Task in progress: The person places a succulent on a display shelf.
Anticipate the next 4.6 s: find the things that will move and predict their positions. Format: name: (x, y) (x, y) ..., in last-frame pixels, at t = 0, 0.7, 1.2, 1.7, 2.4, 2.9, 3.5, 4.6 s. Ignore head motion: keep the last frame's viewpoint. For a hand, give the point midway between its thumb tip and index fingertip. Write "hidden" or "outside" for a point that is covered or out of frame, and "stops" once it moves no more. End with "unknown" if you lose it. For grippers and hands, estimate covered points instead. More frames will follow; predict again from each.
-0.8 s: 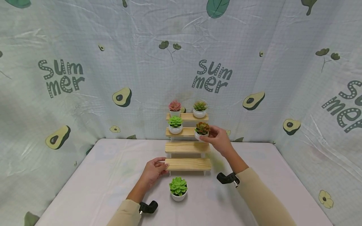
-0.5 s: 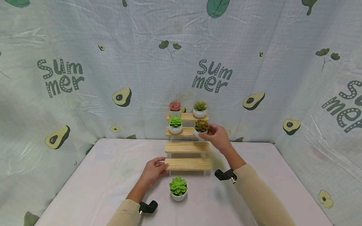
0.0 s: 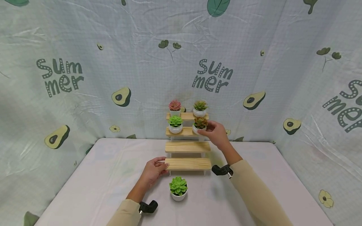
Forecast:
right hand: (197, 126) (197, 125) (200, 128) (197, 145) (178, 182) (174, 186) stops

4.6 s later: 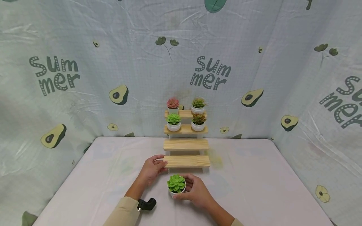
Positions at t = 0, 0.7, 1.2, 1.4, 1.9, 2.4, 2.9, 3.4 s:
large bright green succulent in smooth white pot: (176, 186) (179, 175) (179, 166) (178, 161) (175, 152) (175, 140) (174, 138) (172, 138)
right hand: (173, 186) (175, 175) (175, 164) (174, 160) (172, 150) (172, 139) stops

